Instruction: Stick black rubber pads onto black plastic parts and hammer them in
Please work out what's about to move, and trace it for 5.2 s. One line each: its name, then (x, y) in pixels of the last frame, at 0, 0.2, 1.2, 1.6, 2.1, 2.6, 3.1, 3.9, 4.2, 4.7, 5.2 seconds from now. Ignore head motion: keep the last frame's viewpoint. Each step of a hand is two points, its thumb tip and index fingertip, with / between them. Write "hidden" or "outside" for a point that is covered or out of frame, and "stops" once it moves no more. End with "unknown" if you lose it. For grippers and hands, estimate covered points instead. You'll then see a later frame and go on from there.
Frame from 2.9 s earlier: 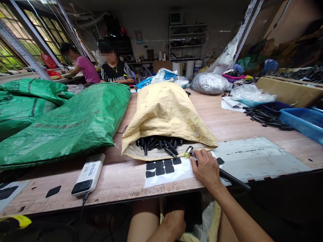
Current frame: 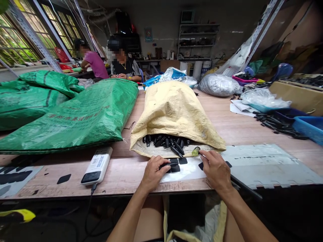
yellow-faced mallet with black handle: (227, 174) (226, 173) (226, 172) (226, 172) (227, 173) (227, 173) (227, 174) (227, 174) (227, 174) (226, 173) (204, 189)
black plastic part: hidden hidden hidden hidden hidden hidden hidden (168, 161) (168, 167) stops
left hand: (169, 166)/(172, 164) (169, 165)/(171, 164) (170, 169)/(172, 167) (172, 171)/(171, 167) (173, 171)/(175, 167) (190, 212)/(194, 205) (173, 155)/(173, 157) (171, 162)/(171, 158) (166, 170)/(170, 165) (169, 171)/(170, 165) (169, 170)/(168, 167)
right hand: (204, 156)/(200, 151) (203, 158)/(199, 152) (174, 171)/(178, 169) (174, 169)/(176, 170) (198, 157)/(200, 152) (201, 158)/(202, 155) (201, 158)/(201, 155) (201, 158)/(201, 155) (201, 158)/(201, 155) (207, 160)/(207, 159) (186, 171)/(179, 163)

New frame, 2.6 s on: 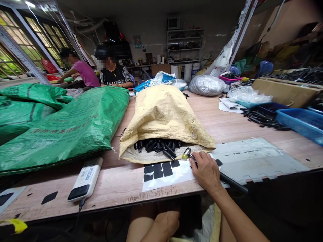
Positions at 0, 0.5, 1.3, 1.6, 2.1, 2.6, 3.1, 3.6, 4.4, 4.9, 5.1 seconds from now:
yellow-faced mallet with black handle: (217, 172) (217, 172) (217, 172) (216, 172) (216, 172) (193, 191) (193, 187) (212, 173) stops
black plastic part: hidden hidden (159, 166) (159, 172) (159, 173) (159, 173) (160, 172) (157, 169) (157, 169) (160, 173) (167, 181)
left hand: (186, 216)/(190, 208) (163, 160)/(164, 162) (162, 166)/(162, 162) (158, 176)/(161, 170) (161, 176)/(162, 169) (162, 175)/(160, 172) (162, 175)/(161, 172) (160, 168)/(161, 171) (156, 164)/(155, 176) (158, 169)/(158, 179) (163, 178)/(162, 188)
right hand: (192, 159)/(193, 156) (192, 159)/(193, 156) (192, 159)/(193, 156) (192, 159)/(193, 156) (198, 160)/(198, 159) (176, 175)/(169, 167) (178, 176)/(169, 166) (193, 161)/(190, 156) (194, 160)/(192, 155) (175, 178)/(175, 167) (167, 186)/(171, 181)

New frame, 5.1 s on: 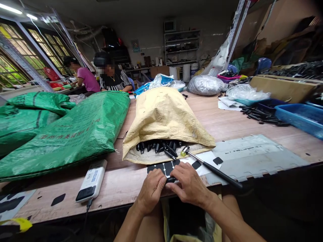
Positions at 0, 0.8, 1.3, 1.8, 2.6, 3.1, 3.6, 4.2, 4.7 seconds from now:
yellow-faced mallet with black handle: (212, 169) (212, 168) (213, 169) (213, 169) (215, 168) (200, 187) (204, 190) (215, 170) (214, 169)
black plastic part: hidden hidden hidden (153, 163) (165, 170) (164, 172) (164, 173) (160, 167) (163, 171)
left hand: (165, 177)/(165, 187) (185, 217)/(184, 221) (170, 164)/(168, 171) (156, 162)/(155, 157) (166, 172)/(165, 168) (166, 175)/(166, 171) (165, 174)/(165, 170) (162, 169)/(163, 167) (165, 172)/(165, 171)
right hand: (169, 184)/(173, 180) (196, 158)/(196, 157) (196, 158)/(197, 158) (196, 158)/(197, 158) (197, 157)/(196, 156) (182, 176)/(171, 165) (188, 174)/(178, 164) (190, 160)/(187, 152) (168, 171)/(173, 173)

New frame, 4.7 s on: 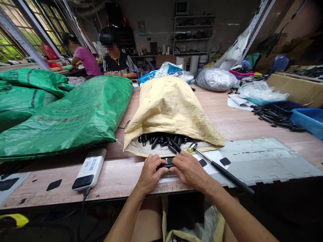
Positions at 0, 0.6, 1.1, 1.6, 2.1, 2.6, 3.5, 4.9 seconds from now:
yellow-faced mallet with black handle: (221, 169) (221, 169) (221, 169) (221, 169) (221, 169) (222, 169) (210, 193) (222, 171)
black plastic part: (166, 166) (166, 167) (197, 215) hidden hidden hidden hidden hidden
black plastic part: hidden hidden hidden hidden hidden (152, 156) (164, 166) (164, 165)
left hand: (169, 167)/(168, 166) (166, 169)/(166, 166) (194, 217)/(193, 210) (194, 229)/(196, 221) (156, 141)/(155, 138) (160, 158)/(156, 155) (167, 168)/(167, 164) (165, 164)/(167, 163)
right hand: (172, 167)/(177, 169) (185, 164)/(186, 162) (186, 163)/(186, 161) (186, 163)/(185, 161) (186, 163)/(186, 162) (198, 155)/(197, 153) (189, 171)/(181, 161) (203, 156)/(199, 150)

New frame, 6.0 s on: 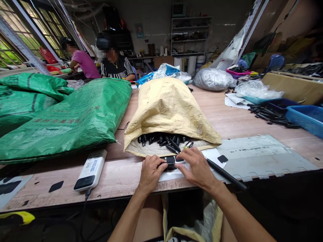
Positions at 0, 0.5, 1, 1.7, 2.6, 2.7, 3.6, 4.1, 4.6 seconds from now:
yellow-faced mallet with black handle: (217, 167) (215, 166) (217, 166) (216, 166) (210, 177) (206, 180) (220, 171) (221, 164) (221, 164)
black plastic part: (168, 165) (192, 204) hidden hidden hidden hidden hidden hidden hidden
left hand: (167, 163)/(168, 165) (190, 205)/(193, 200) (183, 214)/(184, 200) (174, 147)/(177, 146) (167, 169)/(167, 165) (167, 169)/(168, 165) (167, 169)/(167, 165) (165, 166)/(166, 164) (165, 166)/(166, 164)
right hand: (178, 162)/(180, 158) (192, 151)/(194, 149) (193, 151)/(194, 149) (192, 151)/(194, 150) (189, 160)/(182, 151) (184, 164)/(177, 156) (197, 155)/(192, 148) (179, 164)/(179, 156) (167, 167)/(169, 168)

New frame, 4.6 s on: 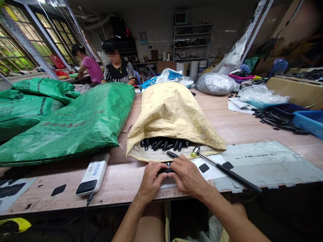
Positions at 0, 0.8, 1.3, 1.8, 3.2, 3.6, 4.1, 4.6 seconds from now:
yellow-faced mallet with black handle: (227, 171) (227, 171) (227, 171) (229, 171) (231, 177) (217, 195) (216, 193) (225, 181)
black plastic part: (173, 155) (173, 155) (173, 155) (173, 155) (175, 172) stops
left hand: (168, 172)/(169, 170) (164, 168)/(167, 173) (171, 174)/(173, 174) (191, 224)/(190, 214) (178, 174)/(178, 166) (176, 172)/(177, 168) stops
right hand: (170, 173)/(172, 174) (190, 156)/(192, 153) (198, 153)/(201, 155) (198, 153)/(202, 154) (208, 158)/(208, 158) (196, 175)/(189, 167) (197, 177)/(185, 165) (204, 165)/(197, 155)

